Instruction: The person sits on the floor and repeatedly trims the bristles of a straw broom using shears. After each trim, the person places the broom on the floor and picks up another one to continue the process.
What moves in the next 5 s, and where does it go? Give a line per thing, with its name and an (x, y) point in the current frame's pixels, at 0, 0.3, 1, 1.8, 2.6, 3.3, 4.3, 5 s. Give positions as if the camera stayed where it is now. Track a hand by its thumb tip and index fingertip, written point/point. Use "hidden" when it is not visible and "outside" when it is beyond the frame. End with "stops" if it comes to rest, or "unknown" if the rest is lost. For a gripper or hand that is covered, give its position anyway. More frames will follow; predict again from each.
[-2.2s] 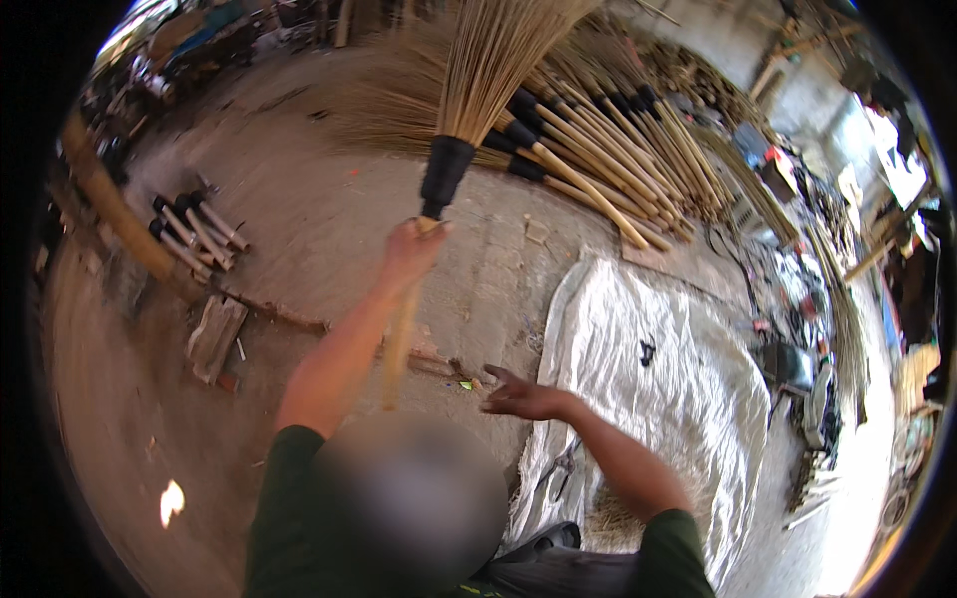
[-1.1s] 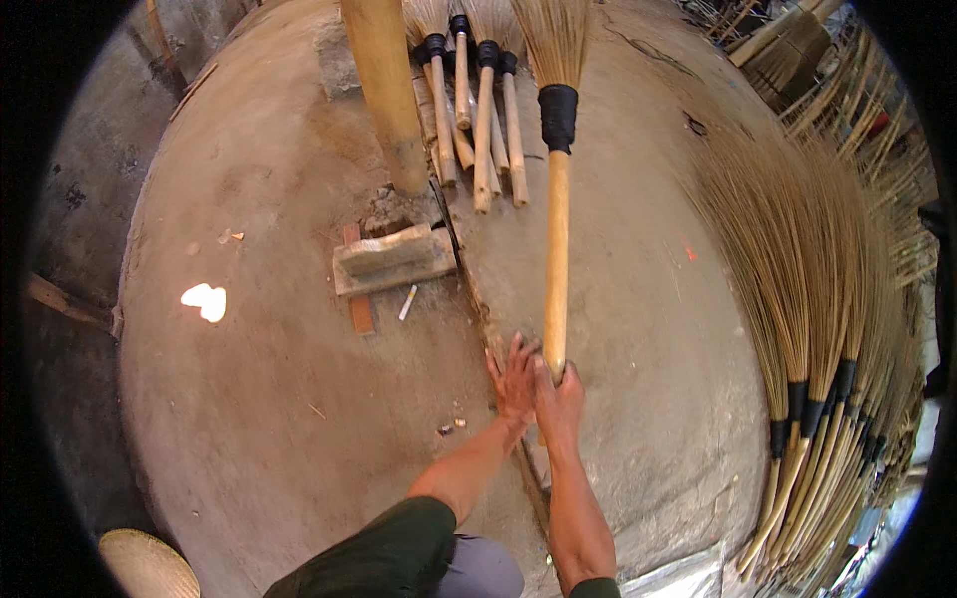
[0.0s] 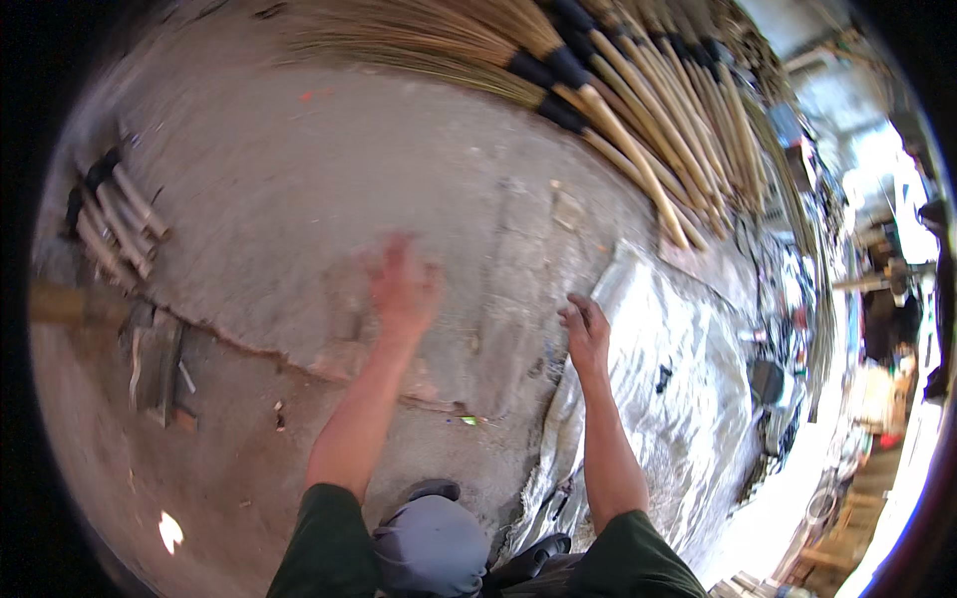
straw broom with black binding: (565, 67) (565, 67) (588, 66) (757, 337) (531, 491) (426, 471) (358, 456) (414, 495)
left hand: (420, 270)/(402, 244) (542, 282)/(524, 250) (539, 273)/(526, 248) (709, 403)/(699, 392) (670, 504)/(695, 432) (541, 489)/(557, 470) (479, 479)/(494, 458) (616, 501)/(603, 483)
right hand: (570, 306)/(571, 294) (624, 263)/(633, 250) (708, 241)/(723, 237) (608, 465)/(623, 428) (625, 491)/(620, 464) (654, 491)/(647, 485) (604, 466)/(593, 473) (583, 476)/(569, 463)

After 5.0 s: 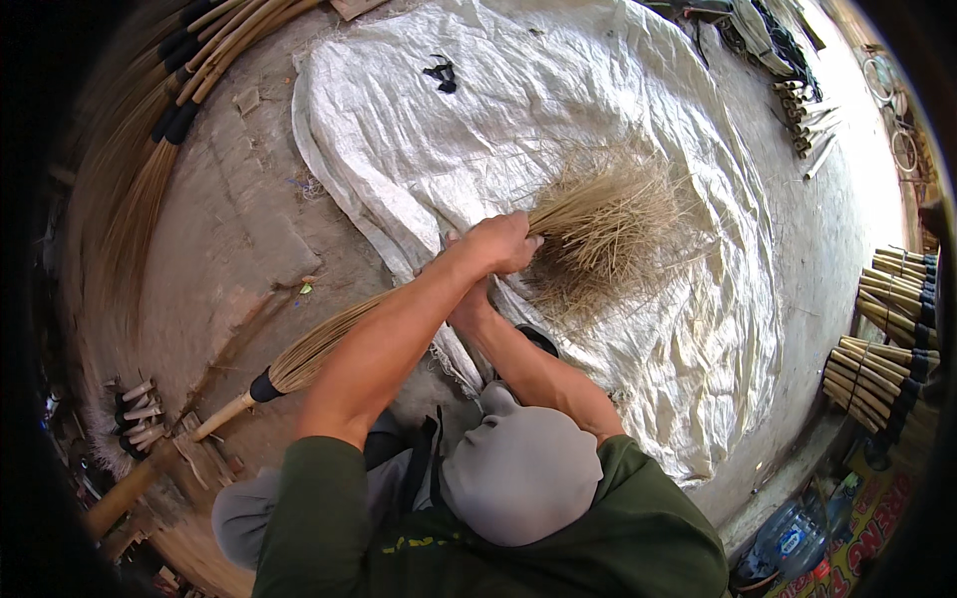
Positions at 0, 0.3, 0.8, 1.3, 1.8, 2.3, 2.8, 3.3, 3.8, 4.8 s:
dark metal shears: (467, 297) (467, 297) (505, 302) (539, 396) (583, 294) (554, 270) (549, 257) (551, 265) stops
left hand: (543, 241)/(514, 234) (529, 215)/(501, 219) (522, 215)/(502, 213) (523, 213)/(508, 220) (521, 209)/(504, 218) (522, 212)/(503, 221) (528, 219)/(510, 227) (522, 213)/(510, 228) (528, 220)/(510, 232) (527, 231)/(516, 237)
right hand: (460, 246)/(438, 245) (485, 305)/(497, 276) (513, 321)/(521, 303) (563, 408)/(541, 406) (559, 302)/(571, 303) (539, 273)/(556, 284) (535, 266)/(556, 278) stops

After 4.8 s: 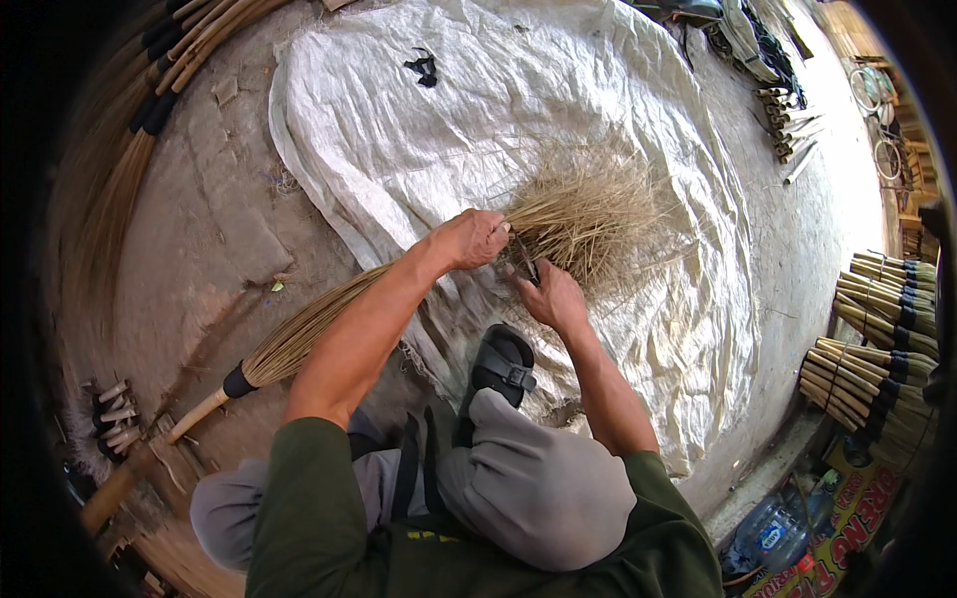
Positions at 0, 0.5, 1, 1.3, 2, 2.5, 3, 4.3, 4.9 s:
dark metal shears: (528, 265) (533, 272) (534, 268) (533, 268) (533, 268) (530, 268) (534, 277) (537, 275) (538, 287)
left hand: (503, 230)/(492, 236) (503, 222)/(491, 232) (503, 222)/(489, 235) (508, 233)/(494, 240) (513, 236)/(495, 242) (506, 232)/(492, 243) (511, 232)/(496, 245) (511, 242)/(501, 265) (512, 234)/(502, 237)
right hand: (513, 272)/(537, 278) (518, 277)/(533, 285) (517, 273)/(533, 279) (517, 275)/(534, 281) (514, 275)/(536, 280) (516, 275)/(531, 279) (518, 280)/(531, 284) (520, 281)/(534, 283) (517, 290)/(523, 302)

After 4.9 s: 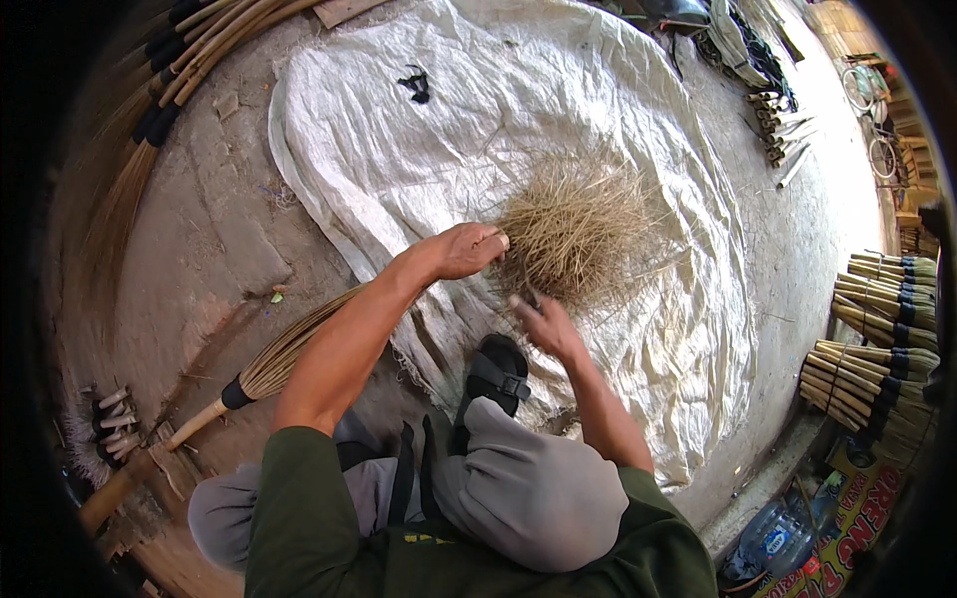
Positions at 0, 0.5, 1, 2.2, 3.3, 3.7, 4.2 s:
straw broom with black binding: (236, 395) (233, 403) (231, 381) (129, 297) (83, 373) stops
straw broom with black binding: (162, 126) (162, 126) (162, 126) (162, 126) (162, 126) (179, 116) (176, 134)
dark metal shears: (531, 298) (435, 357) stops
left hand: (503, 246)/(494, 248) (386, 252)/(377, 137) (214, 413)/(192, 394) (164, 340)/(166, 346) (175, 327)/(169, 335) stops
right hand: (509, 301)/(517, 312) (412, 318)/(396, 288) (410, 229)/(415, 226) (253, 321)/(265, 302) (110, 318)/(103, 301) (194, 117)/(173, 95) (195, 135)/(174, 110)

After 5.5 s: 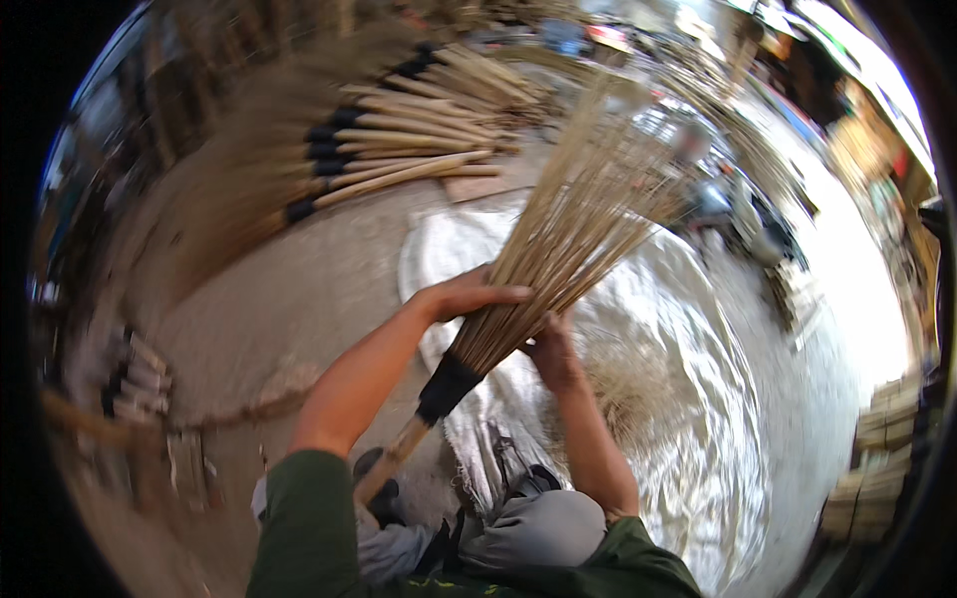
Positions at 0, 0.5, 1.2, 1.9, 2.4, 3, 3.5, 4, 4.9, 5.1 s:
straw broom with black binding: (447, 389) (411, 442) (316, 444) (297, 451) (324, 447) (328, 439) stops
dark metal shears: (505, 453) (505, 453) (505, 453) (505, 453) (505, 453) (505, 453) (533, 450) (560, 437) (569, 423) (568, 421)
left hand: (532, 292)/(524, 272) (595, 330)/(575, 281) (461, 426)/(466, 413) (449, 451)/(446, 423) (565, 398)/(546, 394) (557, 379)/(533, 378) (558, 376)/(535, 382) (560, 377)/(537, 382) (552, 380)/(541, 386) (553, 380)/(542, 385)
right hand: (535, 309)/(540, 290) (511, 352)/(509, 333) (538, 363)/(532, 373) (506, 389)/(488, 402) (479, 401)/(471, 400) (493, 465)/(507, 432) (532, 460)/(532, 450) (553, 445)/(564, 435) (558, 427)/(567, 442) (556, 423)/(566, 437)

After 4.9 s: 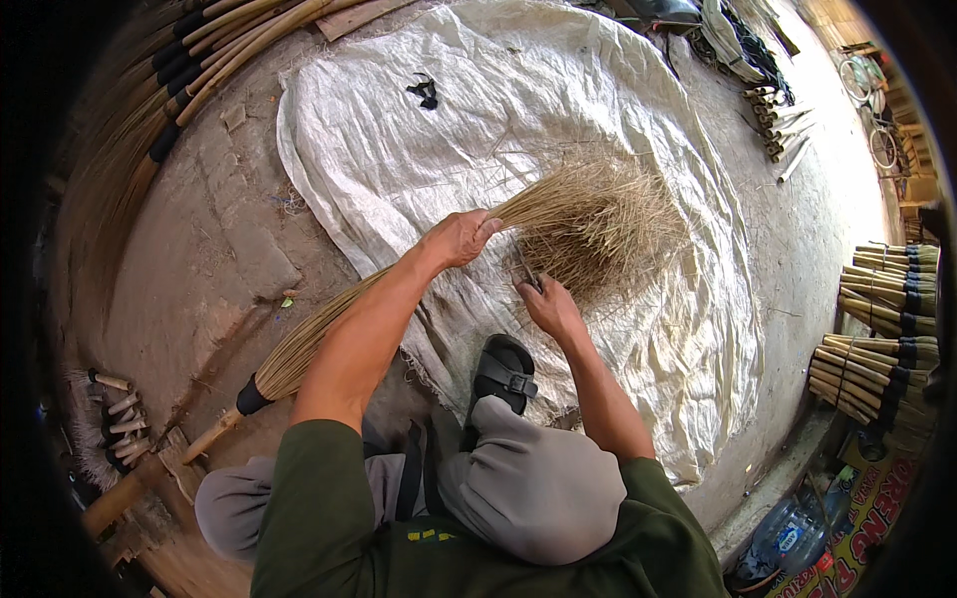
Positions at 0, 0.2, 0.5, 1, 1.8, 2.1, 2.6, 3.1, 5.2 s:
dark metal shears: (531, 275) (529, 271) (524, 263) (522, 257) (531, 260) (537, 267) (535, 262) (535, 266) (543, 264)
left hand: (499, 222)/(487, 230) (500, 222)/(488, 229) (501, 224)/(488, 229) (503, 225)/(489, 233) (503, 226)/(495, 233) (500, 225)/(492, 236) (503, 232)/(492, 246) (508, 239)/(498, 249) (509, 238)/(495, 261)

